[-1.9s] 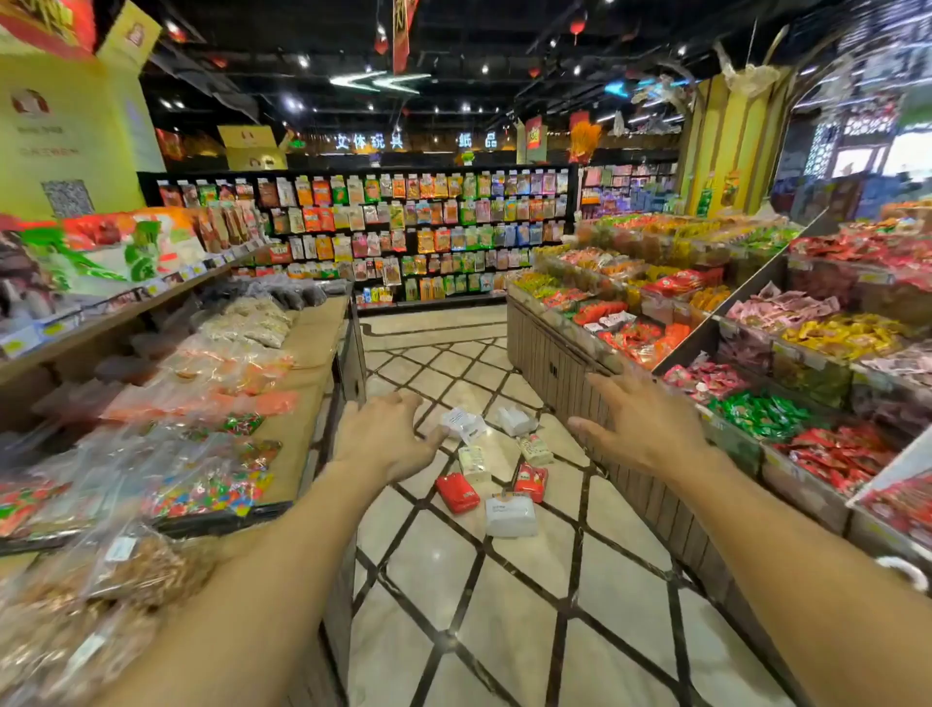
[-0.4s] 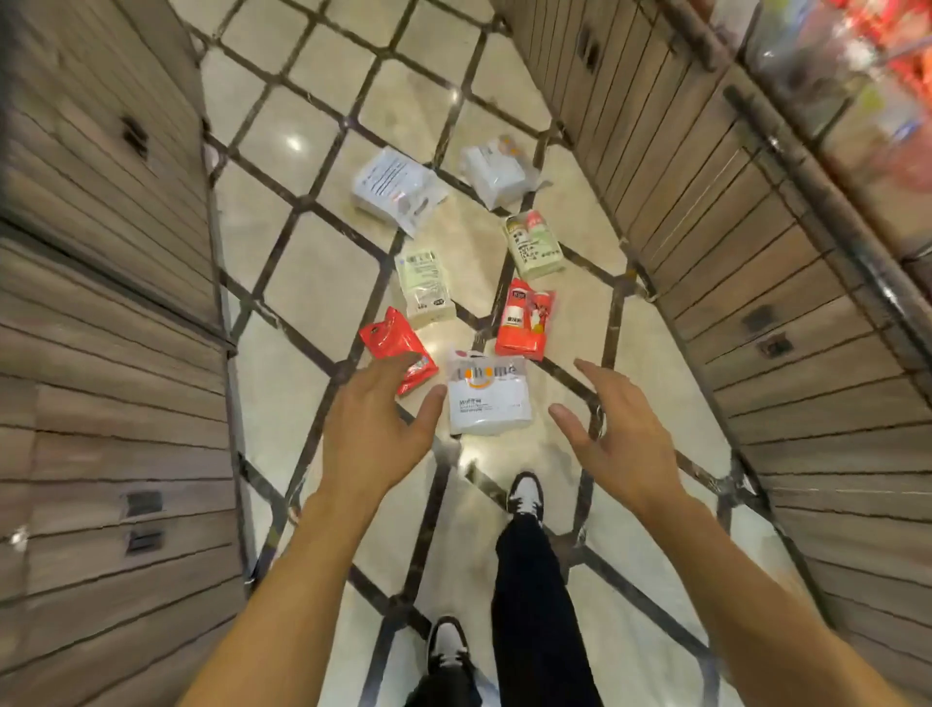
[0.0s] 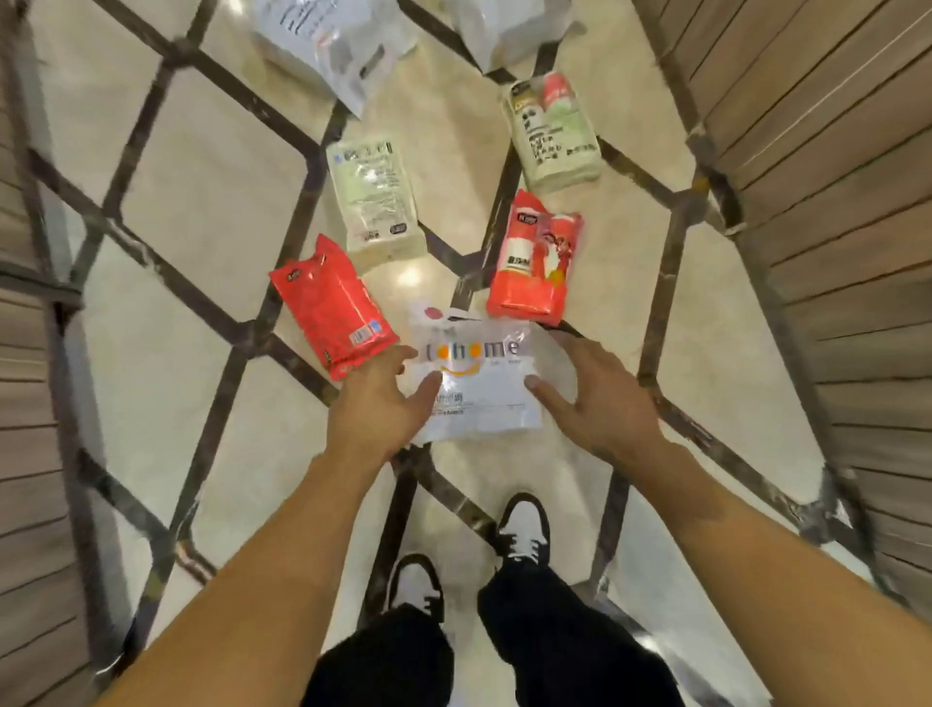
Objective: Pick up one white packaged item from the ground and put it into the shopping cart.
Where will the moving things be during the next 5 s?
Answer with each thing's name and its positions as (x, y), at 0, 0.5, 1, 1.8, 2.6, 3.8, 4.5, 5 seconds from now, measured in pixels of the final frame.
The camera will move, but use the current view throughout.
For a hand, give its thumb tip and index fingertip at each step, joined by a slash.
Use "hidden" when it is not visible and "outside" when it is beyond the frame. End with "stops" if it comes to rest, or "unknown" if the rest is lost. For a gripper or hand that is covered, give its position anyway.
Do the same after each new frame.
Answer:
white tohome plastic bowl pack: (478, 379) (471, 377) (502, 309) hidden hidden hidden outside hidden
left hand: (436, 375)/(417, 354) (430, 368)/(420, 360) (441, 294)/(422, 275) unknown
right hand: (531, 374)/(552, 327) (496, 360)/(522, 333) (558, 281)/(636, 229) unknown

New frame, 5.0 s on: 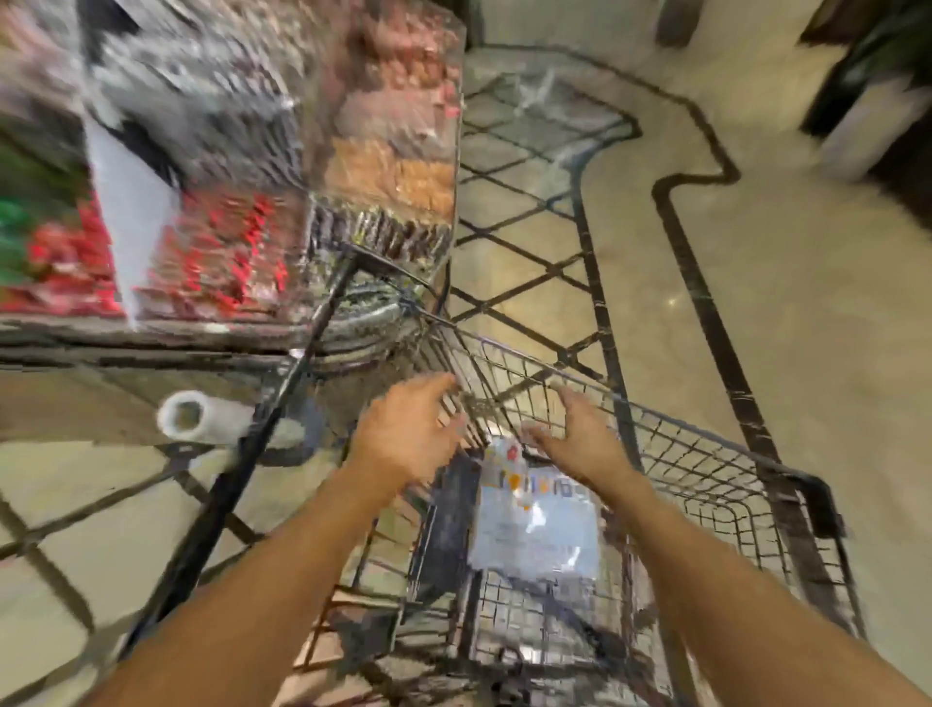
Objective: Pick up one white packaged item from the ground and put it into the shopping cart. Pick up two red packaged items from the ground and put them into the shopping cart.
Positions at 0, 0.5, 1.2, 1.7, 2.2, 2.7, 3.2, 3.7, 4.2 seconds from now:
left hand: (464, 412)/(451, 376) outside unknown
right hand: (523, 419)/(554, 383) outside unknown

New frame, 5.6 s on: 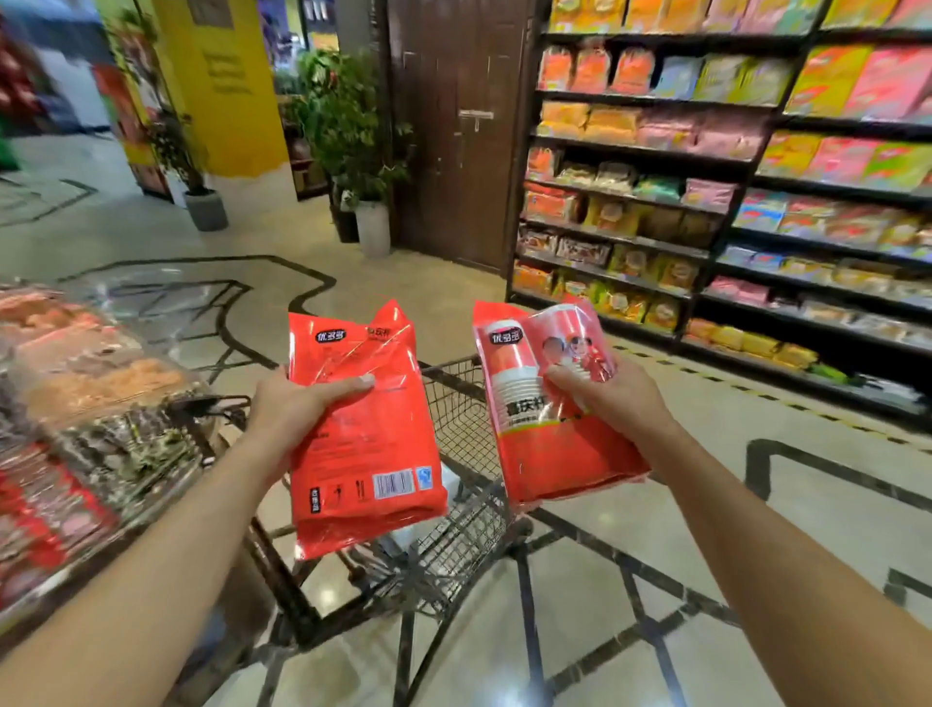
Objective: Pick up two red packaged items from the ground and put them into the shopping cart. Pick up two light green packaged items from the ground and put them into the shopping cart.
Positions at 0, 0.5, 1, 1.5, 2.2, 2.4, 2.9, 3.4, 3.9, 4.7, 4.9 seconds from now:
red paper cup pack with barcode: (363, 430) (446, 393) (446, 414) (454, 450) (454, 451) (454, 451) hidden hidden hidden hidden hidden
red paper cup pack with cartoon couple: (556, 404) (540, 330) (494, 377) (482, 424) (466, 434) stops
left hand: (369, 385)/(343, 372) (449, 361)/(417, 369) (448, 396)/(424, 408) (454, 434)/(423, 448) (410, 405)/(385, 407) (335, 413)/(287, 424) unknown
right hand: (543, 368)/(566, 359) (531, 323)/(542, 324) (487, 373)/(494, 372) (475, 424)/(475, 416) (437, 380)/(433, 368) (384, 378)/(373, 363) outside unknown

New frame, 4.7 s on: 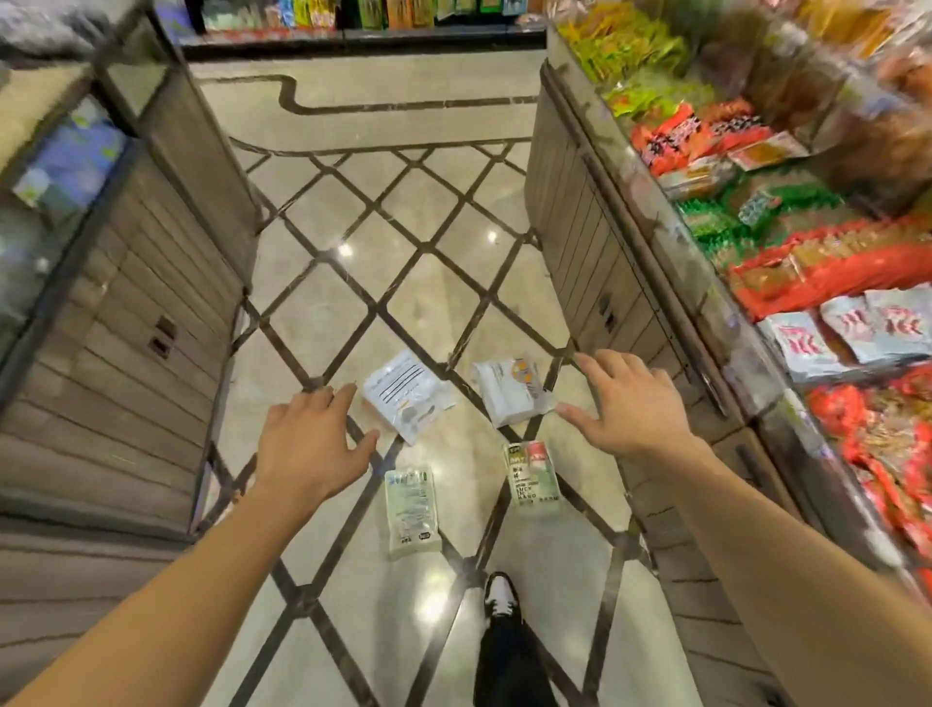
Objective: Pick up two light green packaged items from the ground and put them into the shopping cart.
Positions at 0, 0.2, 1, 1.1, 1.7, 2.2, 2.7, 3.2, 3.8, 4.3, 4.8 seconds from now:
light green cup pack with barcode: (411, 509) (411, 509) (410, 509) (414, 511) (444, 442) (479, 279) outside hidden hidden hidden hidden
light green Luck in Hand cup pack: (532, 474) (532, 474) (531, 479) (529, 483) (509, 432) (639, 291) hidden hidden hidden hidden hidden
left hand: (374, 429)/(348, 387) (408, 433)/(385, 415) (422, 497)/(393, 491) (423, 500)/(400, 503) (453, 441)/(425, 420) (498, 274)/(448, 229) outside unknown
right hand: (557, 403)/(578, 352) (544, 398)/(560, 363) (517, 474)/(553, 458) (514, 475)/(551, 463) (497, 421)/(523, 390) (631, 258)/(683, 239) unknown

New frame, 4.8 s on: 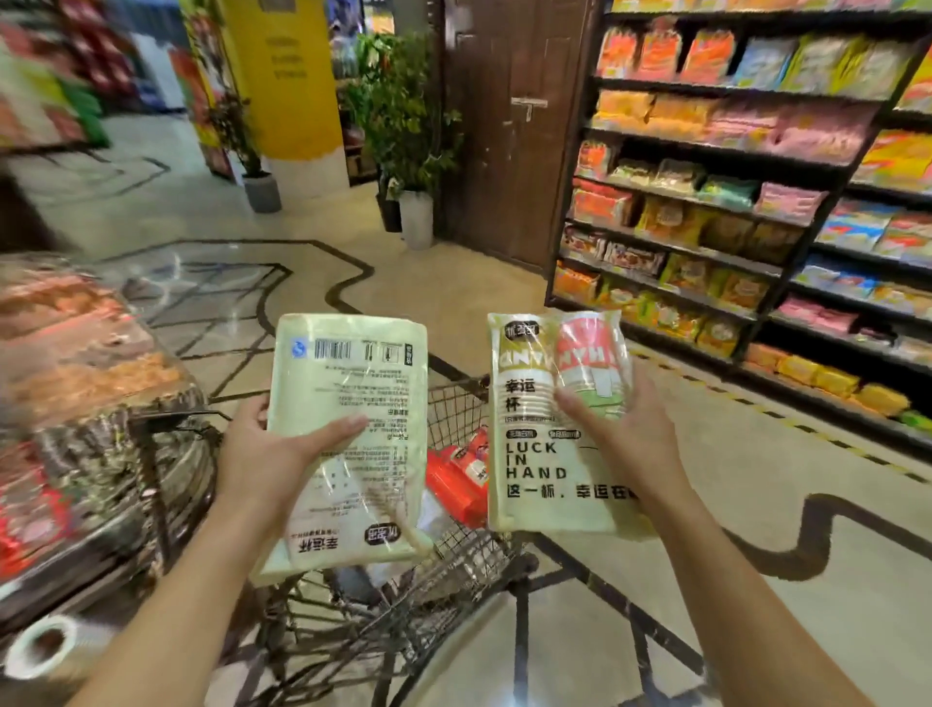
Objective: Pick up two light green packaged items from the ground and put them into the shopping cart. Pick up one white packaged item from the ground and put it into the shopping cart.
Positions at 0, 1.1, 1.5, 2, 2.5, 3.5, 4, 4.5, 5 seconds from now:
light green cup pack with barcode: (347, 442) (358, 512) (366, 514) (361, 517) (361, 517) hidden hidden hidden hidden
light green Luck in Hand cup pack: (564, 423) (442, 456) (417, 489) (420, 491) (420, 491) hidden hidden hidden hidden
left hand: (367, 427)/(313, 392) (360, 477)/(321, 507) (357, 493)/(334, 508) (326, 472)/(298, 474) outside unknown
right hand: (555, 390)/(601, 368) (423, 422)/(441, 415) (412, 451)/(416, 439) (384, 426)/(392, 411) (101, 468)/(90, 411) unknown

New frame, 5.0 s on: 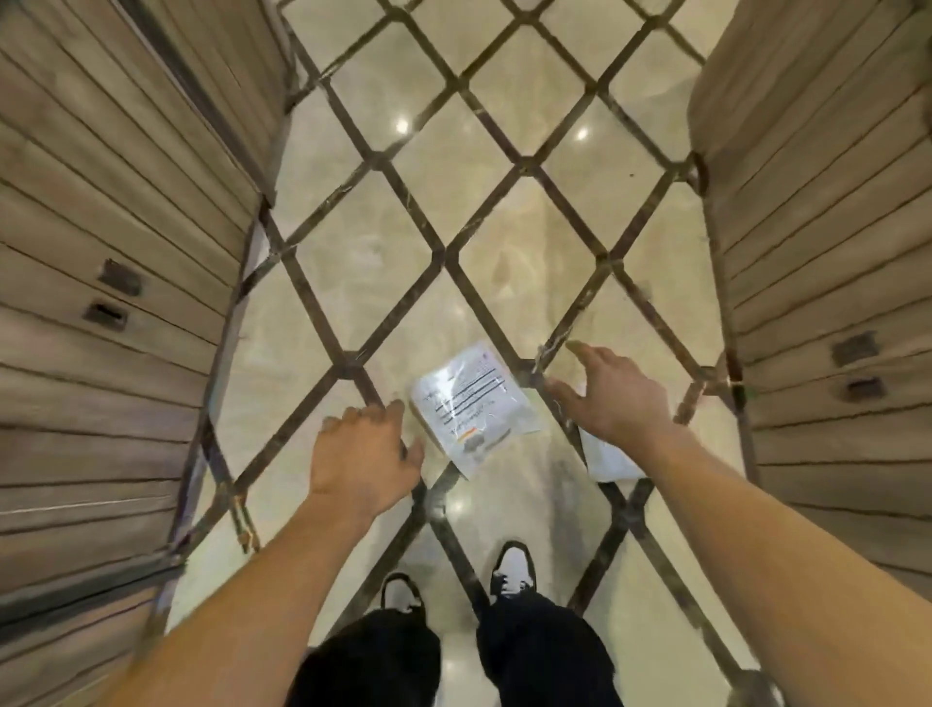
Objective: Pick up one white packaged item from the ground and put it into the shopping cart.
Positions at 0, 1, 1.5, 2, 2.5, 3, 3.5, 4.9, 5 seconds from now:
white plastic pack with black stripes: (473, 407) (477, 391) (735, 279) hidden hidden hidden hidden hidden hidden
left hand: (418, 439)/(395, 413) (451, 375)/(414, 373) (727, 131)/(608, 133) unknown
right hand: (550, 373)/(571, 341) (495, 350)/(512, 350) outside/(907, 183) unknown

